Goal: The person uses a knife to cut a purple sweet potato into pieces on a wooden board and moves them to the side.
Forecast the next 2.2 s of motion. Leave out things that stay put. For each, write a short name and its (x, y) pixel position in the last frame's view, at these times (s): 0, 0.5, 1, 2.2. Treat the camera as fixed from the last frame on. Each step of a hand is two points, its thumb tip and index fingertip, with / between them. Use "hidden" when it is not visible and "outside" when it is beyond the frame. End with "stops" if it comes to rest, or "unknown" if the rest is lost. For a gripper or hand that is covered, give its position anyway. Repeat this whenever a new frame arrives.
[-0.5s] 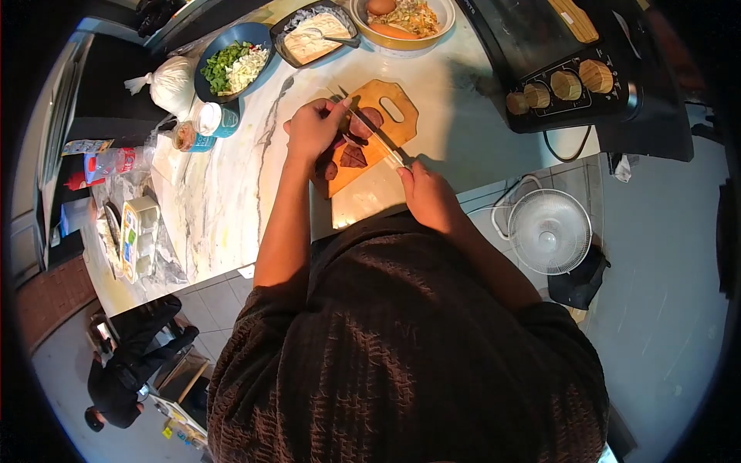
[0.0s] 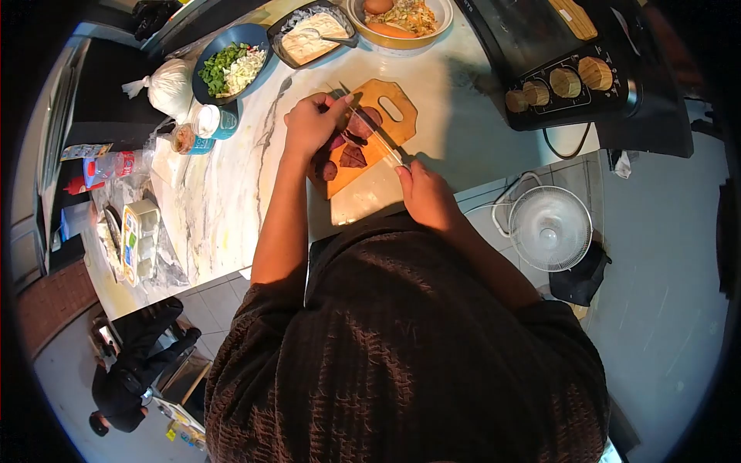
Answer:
left hand: (349, 101)/(336, 115) (349, 101)/(332, 115) (407, 86)/(382, 92) (405, 78)/(389, 88)

